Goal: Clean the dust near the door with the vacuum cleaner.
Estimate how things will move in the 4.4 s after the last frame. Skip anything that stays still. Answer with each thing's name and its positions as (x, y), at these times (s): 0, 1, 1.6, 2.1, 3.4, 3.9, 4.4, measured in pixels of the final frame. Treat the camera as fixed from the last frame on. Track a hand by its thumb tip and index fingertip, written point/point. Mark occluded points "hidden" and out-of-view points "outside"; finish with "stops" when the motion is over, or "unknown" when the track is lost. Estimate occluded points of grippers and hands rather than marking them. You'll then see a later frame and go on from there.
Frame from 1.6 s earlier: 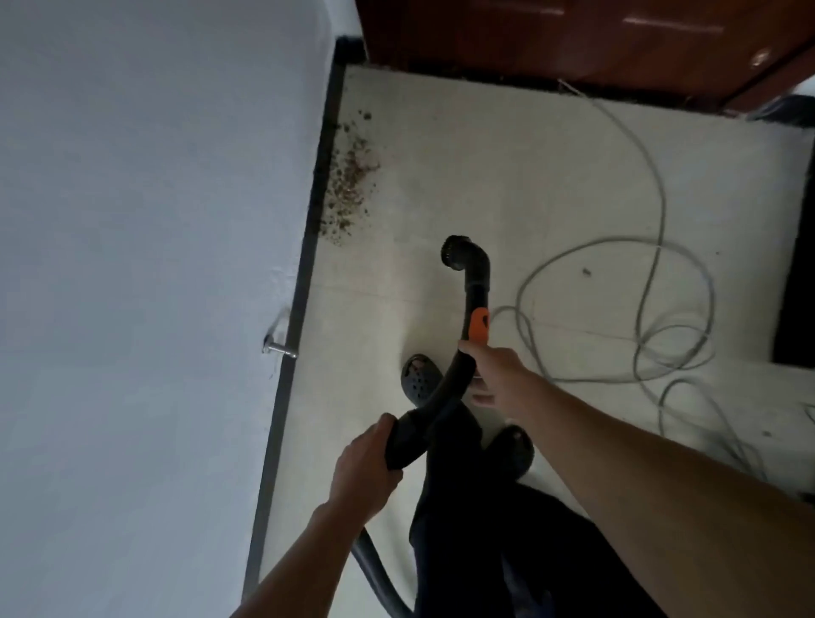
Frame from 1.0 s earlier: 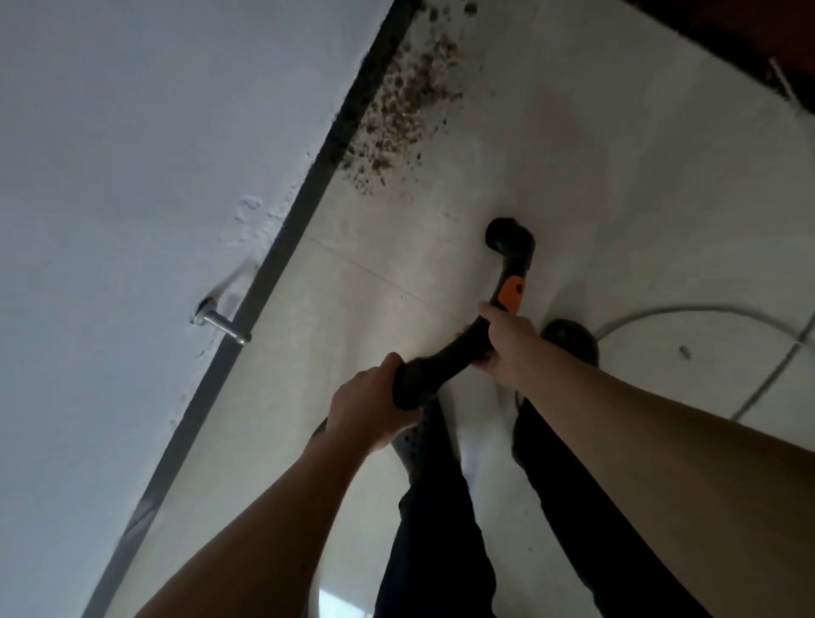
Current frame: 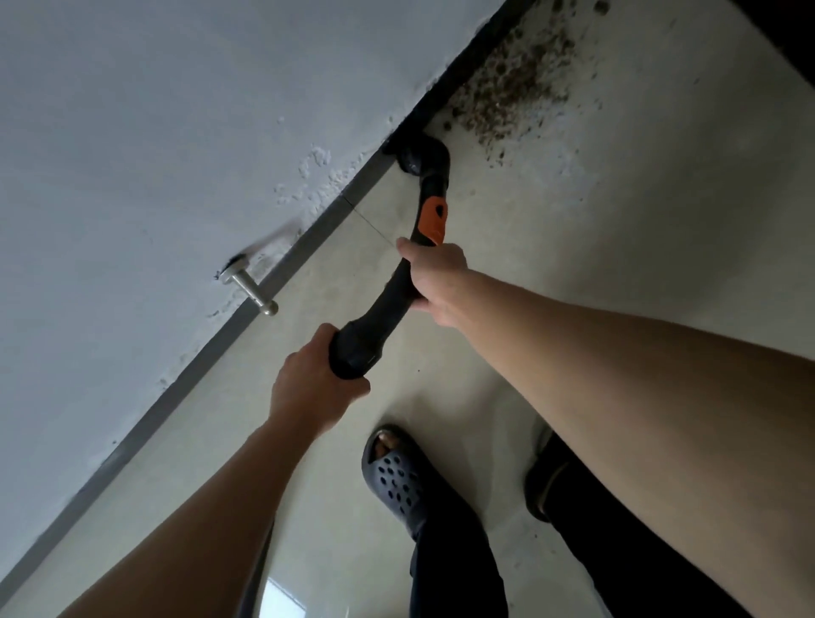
black vacuum hose with handle and brush nozzle: (385, 315) (425, 276) (463, 237) (458, 246) (515, 278) (592, 228) (542, 175)
left hand: (364, 382)/(350, 347) (399, 342)/(388, 307) (437, 298)/(424, 263) (442, 310)/(426, 273) (488, 348)/(481, 310) (565, 293)/(548, 259) (523, 238)/(506, 200)
right hand: (398, 245)/(415, 259) (441, 208)/(454, 228) (482, 171)/(491, 189) (473, 170)/(486, 190) (533, 211)/(540, 233) (614, 163)/(618, 184) (562, 106)/(566, 131)

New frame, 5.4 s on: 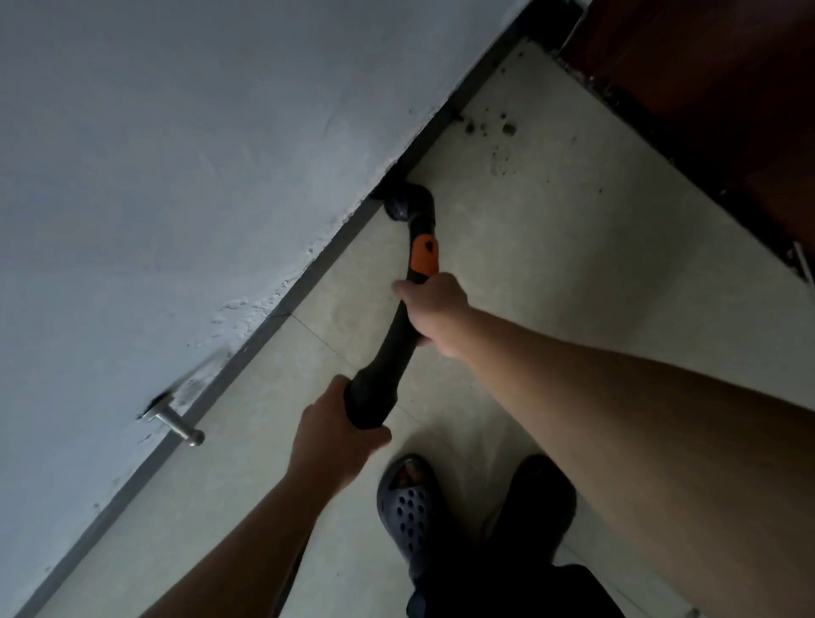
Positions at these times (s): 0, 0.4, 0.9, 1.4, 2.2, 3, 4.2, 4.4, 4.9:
black vacuum hose with handle and brush nozzle: (388, 364) (448, 367) (570, 288) (483, 243) (508, 175) (496, 286) (574, 226) (473, 267) (392, 416)
left hand: (386, 434)/(366, 399) (408, 438)/(399, 396) (537, 340)/(524, 302) (470, 304)/(450, 270) (486, 228)/(474, 194) (471, 345)/(461, 311) (549, 284)/(529, 254) (467, 333)/(442, 302) (393, 498)/(368, 473)
right hand: (393, 284)/(411, 293) (467, 309)/(480, 327) (590, 234)/(596, 257) (494, 177)/(502, 196) (530, 116)/(536, 133) (512, 224)/(520, 242) (589, 165)/(594, 183) (479, 193)/(488, 206) (383, 336)/(403, 343)

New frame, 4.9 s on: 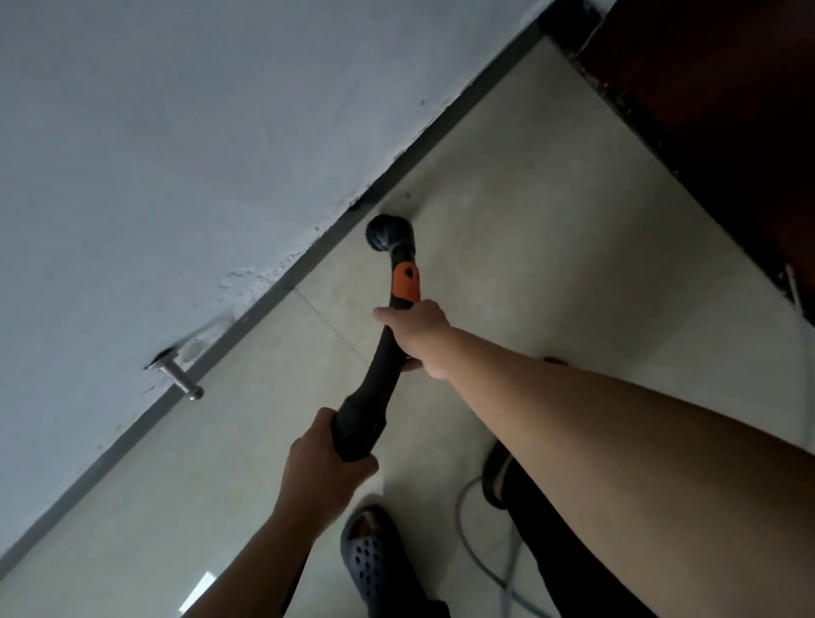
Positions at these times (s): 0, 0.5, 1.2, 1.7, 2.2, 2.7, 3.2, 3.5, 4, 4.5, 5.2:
black vacuum hose with handle and brush nozzle: (377, 389) (341, 463) (377, 322) (405, 390) (293, 498) (358, 471) (334, 587) (358, 540) (384, 497) (359, 534) outside
left hand: (370, 462)/(350, 437) (307, 534)/(299, 502) (360, 378)/(349, 351) (404, 454)/(384, 423) (311, 556)/(291, 550) (360, 533)/(345, 514) outside (349, 589)/(335, 572) (354, 526)/(349, 510) (323, 550)/(327, 535) outside
right hand: (376, 315)/(395, 323) (354, 411)/(372, 412) (389, 279)/(400, 276) (398, 337)/(406, 340) (272, 449)/(277, 443) (344, 419)/(353, 420) (341, 495)/(349, 499) (367, 452)/(375, 459) (422, 436)/(422, 439) (406, 485)/(410, 488) (372, 573)/(378, 582)

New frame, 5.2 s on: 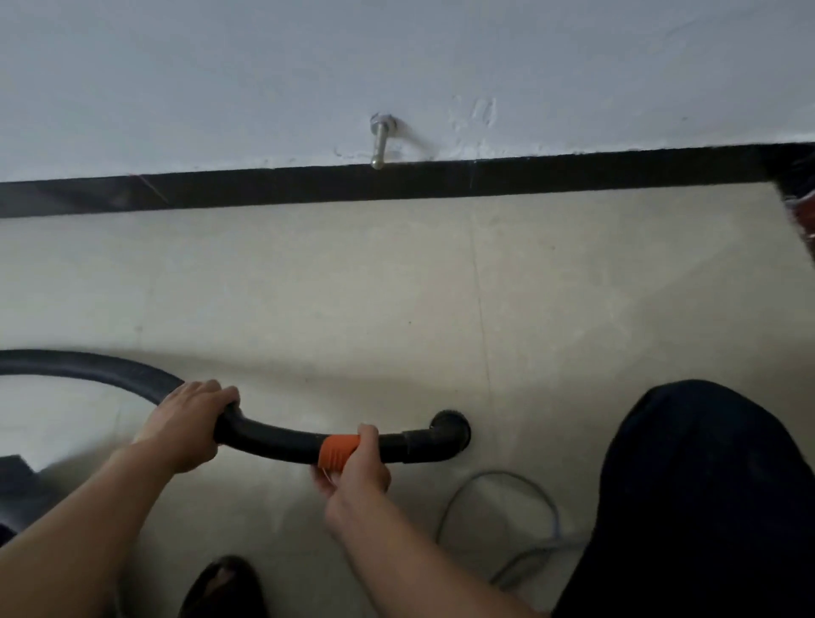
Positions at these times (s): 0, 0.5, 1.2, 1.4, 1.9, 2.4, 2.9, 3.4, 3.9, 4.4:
black vacuum hose with handle and brush nozzle: (273, 442) (278, 422) (162, 505) (128, 535) (172, 487) (122, 443) (108, 358) (215, 330) (282, 376) (244, 440)
left hand: (217, 426)/(238, 408) (234, 466)/(232, 435) (103, 543)/(101, 515) (62, 568)/(57, 547) (130, 541)/(108, 516) (130, 499)/(94, 498) (117, 401)/(102, 403) (192, 378)/(170, 363) (248, 418)/(236, 394) (196, 476)/(199, 446)
right hand: (351, 423)/(342, 444) (344, 348)/(347, 360) (239, 420)/(242, 432) (214, 444)/(212, 460) (233, 395)/(241, 405) (118, 352)/(129, 351) (87, 288)/(104, 295) (230, 251)/(239, 261) (323, 300)/(326, 313) (299, 373)/(300, 391)

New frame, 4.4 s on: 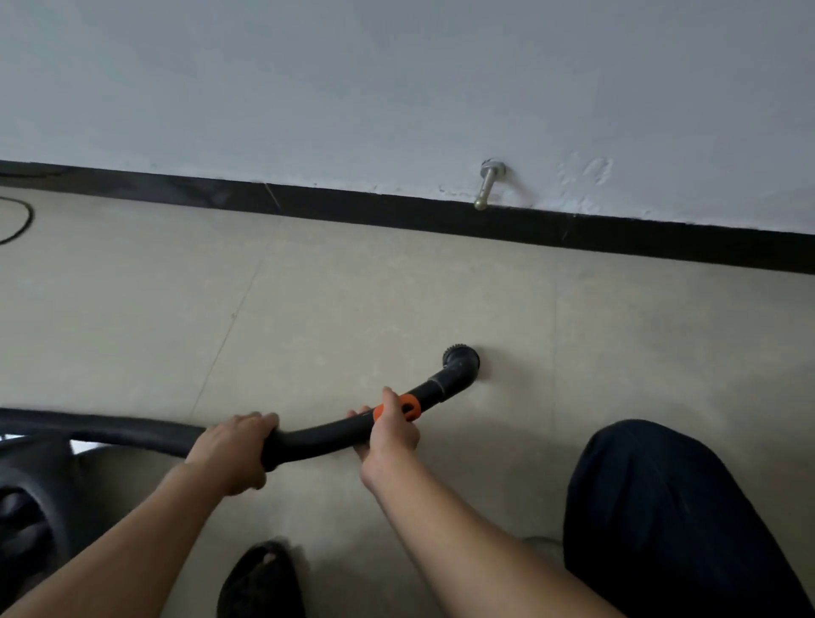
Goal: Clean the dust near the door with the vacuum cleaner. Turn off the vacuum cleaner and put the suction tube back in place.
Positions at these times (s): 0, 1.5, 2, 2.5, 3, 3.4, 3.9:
black vacuum hose with handle and brush nozzle: (315, 441) (689, 342) (601, 335) (502, 243) hidden hidden hidden
left hand: (267, 464)/(274, 436) (599, 365)/(597, 343) (482, 320)/(488, 305) (31, 227)/(108, 332) unknown
right hand: (376, 389)/(372, 406) (756, 304)/(750, 315) (672, 299)/(666, 317) (698, 65)/(705, 99) unknown

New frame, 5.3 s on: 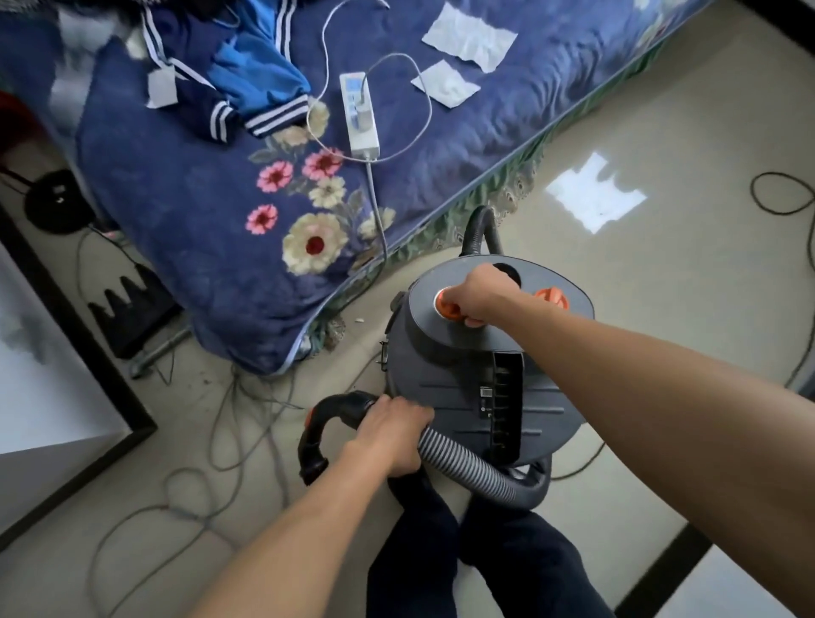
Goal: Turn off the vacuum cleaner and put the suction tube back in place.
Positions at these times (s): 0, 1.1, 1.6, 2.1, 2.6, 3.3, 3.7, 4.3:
black vacuum hose with handle and brush nozzle: (376, 414) (389, 419) (393, 432) (427, 521) (340, 568) hidden hidden outside
left hand: (415, 439)/(427, 427) (421, 435)/(430, 419) (420, 444)/(433, 436) (446, 553)/(461, 521) (316, 604)/(336, 567) outside unknown
right hand: (448, 298)/(459, 307) (545, 298)/(566, 314) (546, 301)/(568, 311) (588, 481)/(581, 504) (546, 600)/(543, 590) (509, 565)/(528, 516) (463, 281)/(524, 43) (616, 46)/(638, 36)

